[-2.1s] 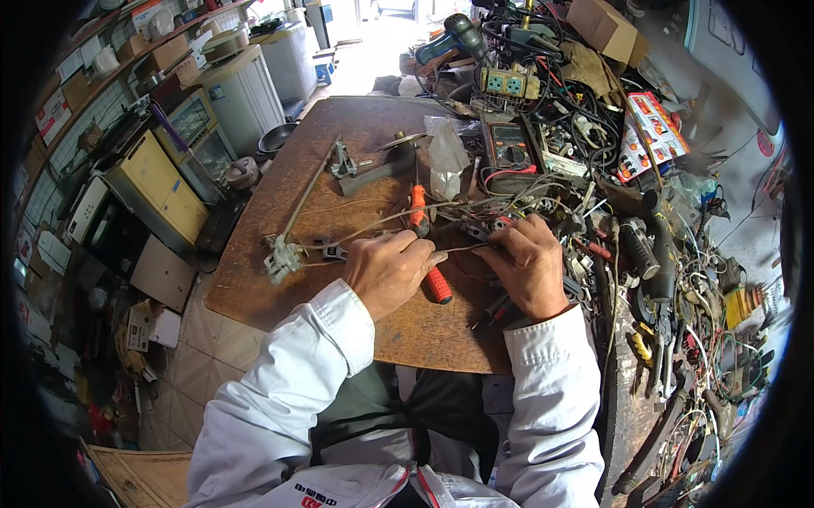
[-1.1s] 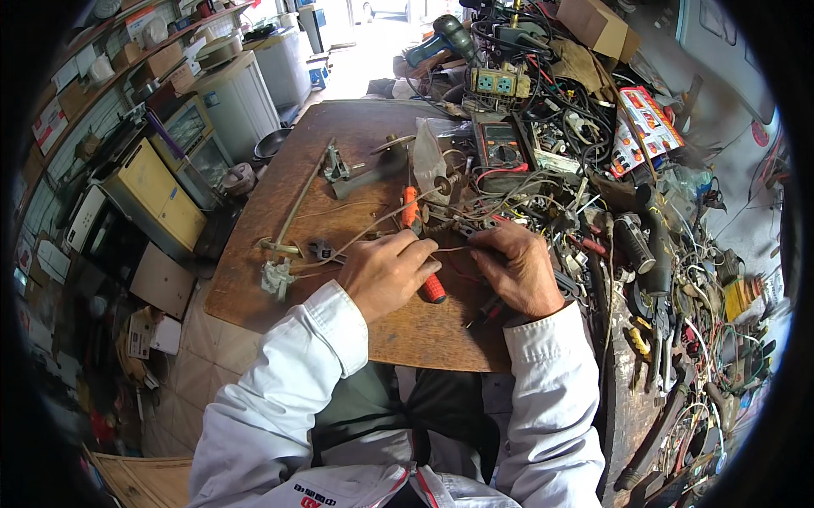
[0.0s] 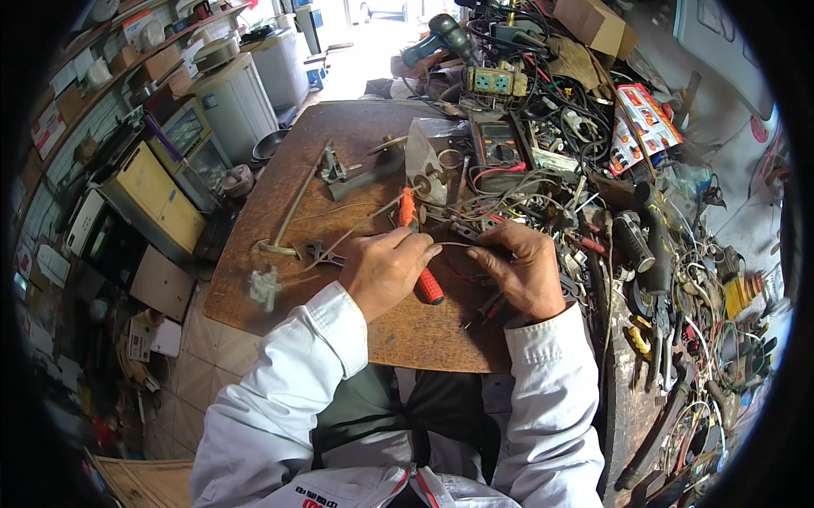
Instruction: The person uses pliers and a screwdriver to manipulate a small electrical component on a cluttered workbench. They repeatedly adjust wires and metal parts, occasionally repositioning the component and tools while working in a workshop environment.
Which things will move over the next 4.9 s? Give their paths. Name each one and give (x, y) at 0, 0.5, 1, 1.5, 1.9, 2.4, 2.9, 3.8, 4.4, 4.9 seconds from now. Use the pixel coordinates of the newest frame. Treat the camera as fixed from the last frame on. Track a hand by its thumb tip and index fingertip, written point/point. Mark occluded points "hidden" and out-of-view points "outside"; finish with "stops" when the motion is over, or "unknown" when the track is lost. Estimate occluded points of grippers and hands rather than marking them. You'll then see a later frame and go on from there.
thin copper tube: (448, 244) (456, 247) (459, 247) (473, 239) (473, 237) hidden hidden (446, 245) (445, 242) (423, 250)
left hand: (434, 252)/(429, 238) (428, 260)/(447, 244) (451, 254)/(450, 246) (465, 245)/(441, 247) (460, 242)/(435, 245) (458, 249)/(467, 229) (454, 256)/(468, 239) (430, 264)/(423, 246) (414, 261)/(410, 233) (293, 310)/(264, 257)
right hand: (473, 254)/(481, 244) (490, 234)/(494, 231) (488, 234)/(492, 240) (492, 226)/(489, 247) (490, 228)/(491, 250) (486, 228)/(480, 238) (485, 229)/(493, 256) (507, 212)/(506, 242) (513, 208)/(512, 236) (520, 207)/(517, 226)

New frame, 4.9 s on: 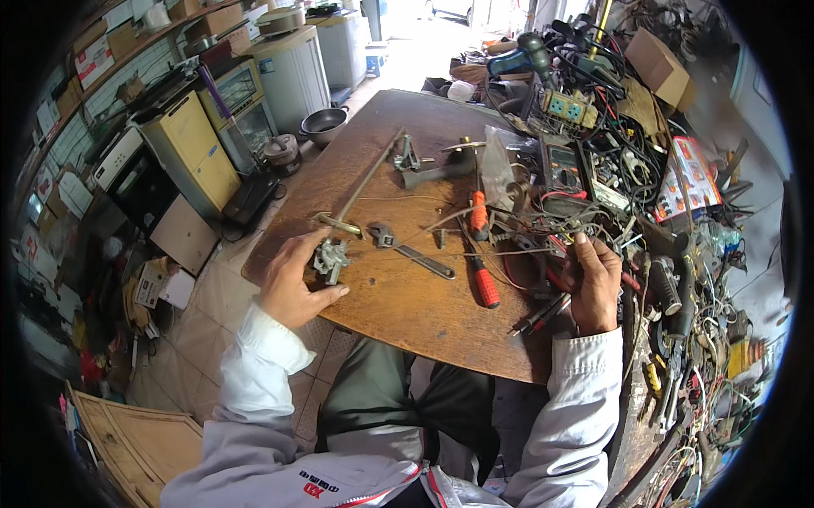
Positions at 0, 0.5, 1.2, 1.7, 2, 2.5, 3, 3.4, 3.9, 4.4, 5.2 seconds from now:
grey metal gas valve with attached pipe: (331, 260) (373, 233) (402, 258) (405, 259) (405, 259) (407, 260) (406, 260) (406, 260) (403, 257) (372, 233) (365, 231)
thin copper tube: (490, 254) (512, 203) (534, 227) (530, 227) (528, 224) (529, 223) (527, 222) (524, 222) (519, 220) (427, 155) (446, 142)
left hand: (341, 288)/(324, 229) (391, 266)/(374, 215) (416, 291)/(398, 242) (415, 292)/(399, 244) (416, 294)/(399, 243) (418, 294)/(399, 243) (424, 293)/(398, 246) (424, 293)/(401, 246) (408, 278)/(408, 253) (378, 247)/(376, 227) (375, 250)/(366, 222)
right hand: (581, 233)/(574, 249) (542, 204)/(540, 222) (476, 241)/(476, 250) (462, 248)/(460, 256) (457, 248)/(454, 254) (458, 249)/(452, 255) (449, 252)/(447, 259) (444, 252)/(442, 261) (447, 258)/(447, 260) (480, 275)/(502, 270) (451, 286)/(457, 274)

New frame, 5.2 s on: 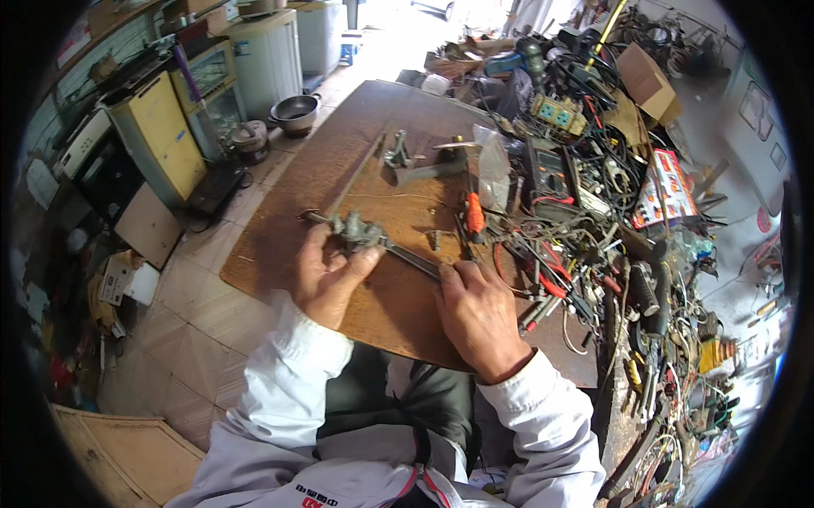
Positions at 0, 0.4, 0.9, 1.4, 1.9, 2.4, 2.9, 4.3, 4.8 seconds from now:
grey metal gas valve with attached pipe: (357, 234) (358, 236) (358, 238) (365, 245) (370, 252) (377, 255) (397, 287) (364, 254) (376, 261)
thin copper tube: (449, 143) (460, 137) (497, 149) (520, 169) (552, 206) (559, 217) (579, 277) (527, 202) (554, 238)
adjustable wrench: (410, 258) (394, 253) (412, 268) (411, 272) (412, 278) (419, 282) (427, 300) (404, 282) (413, 288)
left hand: (370, 255)/(357, 223) (382, 260)/(356, 228) (383, 267)/(356, 229) (385, 276)/(362, 229) (385, 282)/(365, 233) (391, 287)/(376, 239) (393, 312)/(409, 285) (392, 279)/(355, 232) (391, 291)/(374, 239)
right hand: (446, 290)/(451, 278) (413, 276)/(423, 254) (414, 263)/(415, 279) (415, 263)/(413, 280) (414, 264)/(411, 289) (419, 265)/(417, 293) (437, 309)/(428, 311) (415, 264)/(411, 294) (419, 270)/(412, 290)

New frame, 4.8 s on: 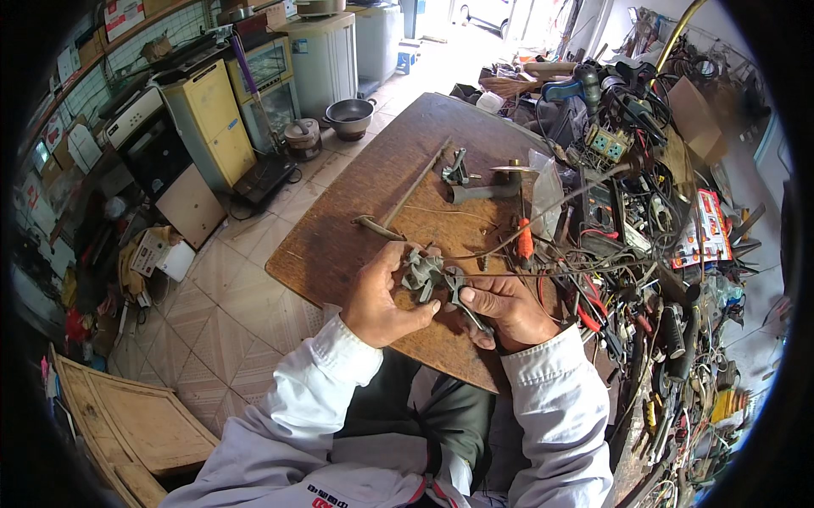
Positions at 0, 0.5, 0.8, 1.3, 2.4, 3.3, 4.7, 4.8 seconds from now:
grey metal gas valve with attached pipe: (424, 273) (439, 308) (438, 315) (423, 275) (413, 275) (418, 280) (410, 286) (410, 286)
thin copper tube: (598, 271) (611, 352) (612, 355) hidden (569, 236) hidden (562, 235) (562, 236)
adjustable wrench: (466, 305) (460, 331) (457, 336) (482, 297) (461, 306) (469, 304) (460, 313) (458, 313)
left hand: (434, 304)/(424, 251) (432, 335)/(452, 301) (421, 338)/(449, 314) (434, 314)/(427, 260) (437, 302)/(409, 256) (421, 314)/(432, 267) (433, 305)/(409, 267) (431, 305)/(409, 266)
right hand: (465, 287)/(455, 306) (472, 331)/(473, 344) (470, 340)/(476, 351) (479, 284)/(474, 307) (462, 287)/(448, 305) (478, 310)/(473, 316) (467, 281)/(447, 313) (465, 282)/(445, 313)

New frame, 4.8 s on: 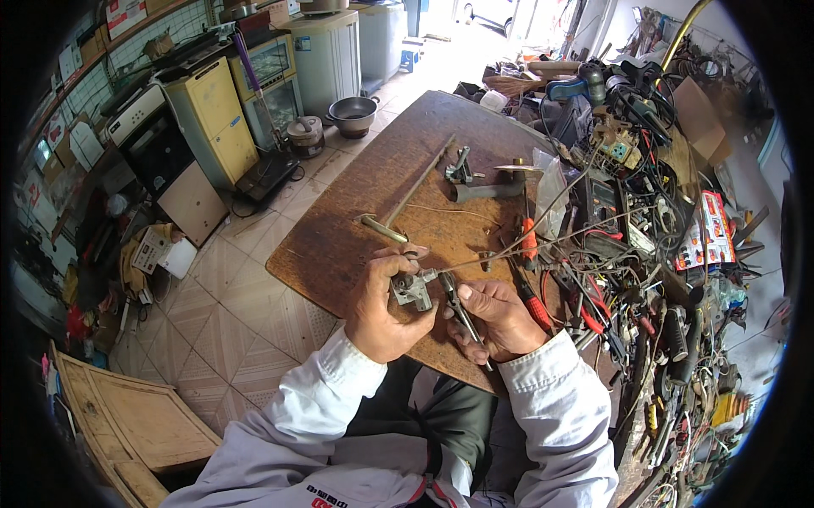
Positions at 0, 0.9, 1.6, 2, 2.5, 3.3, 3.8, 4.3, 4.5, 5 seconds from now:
grey metal gas valve with attached pipe: (412, 286) (420, 281) (411, 267) (402, 278) (400, 280) (407, 274) (402, 268) stops
thin copper tube: (566, 236) hidden hidden (539, 251) (546, 250) (549, 255) (546, 257) (557, 259) (562, 265) (554, 268)
adjustable wrench: (460, 314) (461, 300) (462, 262) (520, 303) stops
left hand: (433, 305)/(411, 265) (405, 273)/(432, 263) (436, 300)/(415, 241) (424, 310)/(405, 251) (428, 313)/(403, 254) (428, 308)/(412, 251) (421, 293)/(414, 252) (430, 288)/(420, 251) stops
right hand: (468, 282)/(447, 314) (468, 302)/(464, 298) (463, 303)/(466, 268) (436, 310)/(438, 270) (434, 316)/(430, 289) (437, 311)/(435, 286) (435, 309)/(440, 289) (450, 297)/(441, 263) (453, 296)/(442, 265) (447, 299)/(442, 270)

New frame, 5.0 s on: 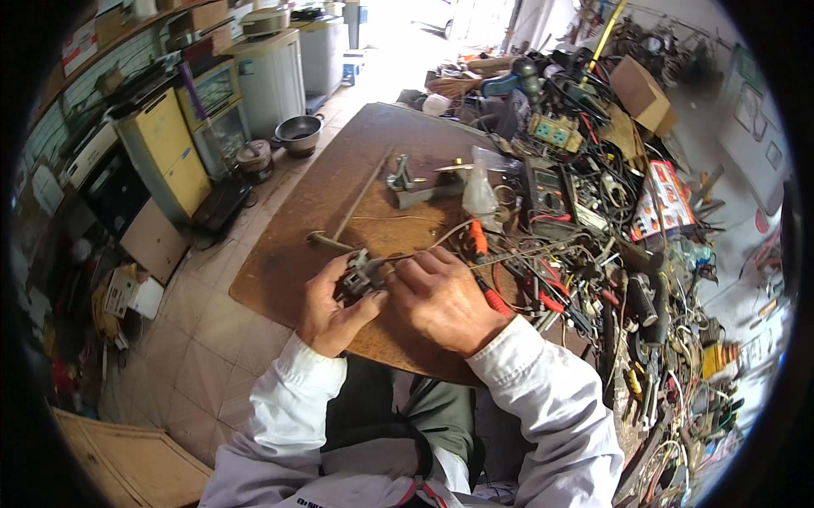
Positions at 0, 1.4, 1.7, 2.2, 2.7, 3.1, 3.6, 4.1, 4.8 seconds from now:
grey metal gas valve with attached pipe: (360, 277) (351, 266) (343, 260) (348, 261) (354, 260) (361, 273) (374, 286) (380, 289) (390, 291)
thin copper tube: (502, 258) (486, 275) (501, 244) hidden hidden hidden hidden hidden hidden
adjustable wrench: (476, 296) (476, 296) (476, 296) (476, 296) (425, 273) (438, 266) (430, 307) stops
left hand: (388, 294)/(372, 257) (353, 280)/(347, 256) (339, 274)/(338, 251) (361, 281)/(353, 250) (342, 272)/(357, 250) (326, 259)/(373, 256) (340, 257)/(388, 262) (349, 258)/(397, 266) (362, 268)/(404, 268)
right hand: (405, 301)/(396, 275) (374, 356)/(368, 335) (430, 321)/(418, 295) (430, 301)/(432, 281) (433, 295)/(443, 276) (431, 285)/(436, 280) (425, 289)/(419, 312) (433, 284)/(427, 314) (433, 293)/(425, 316)

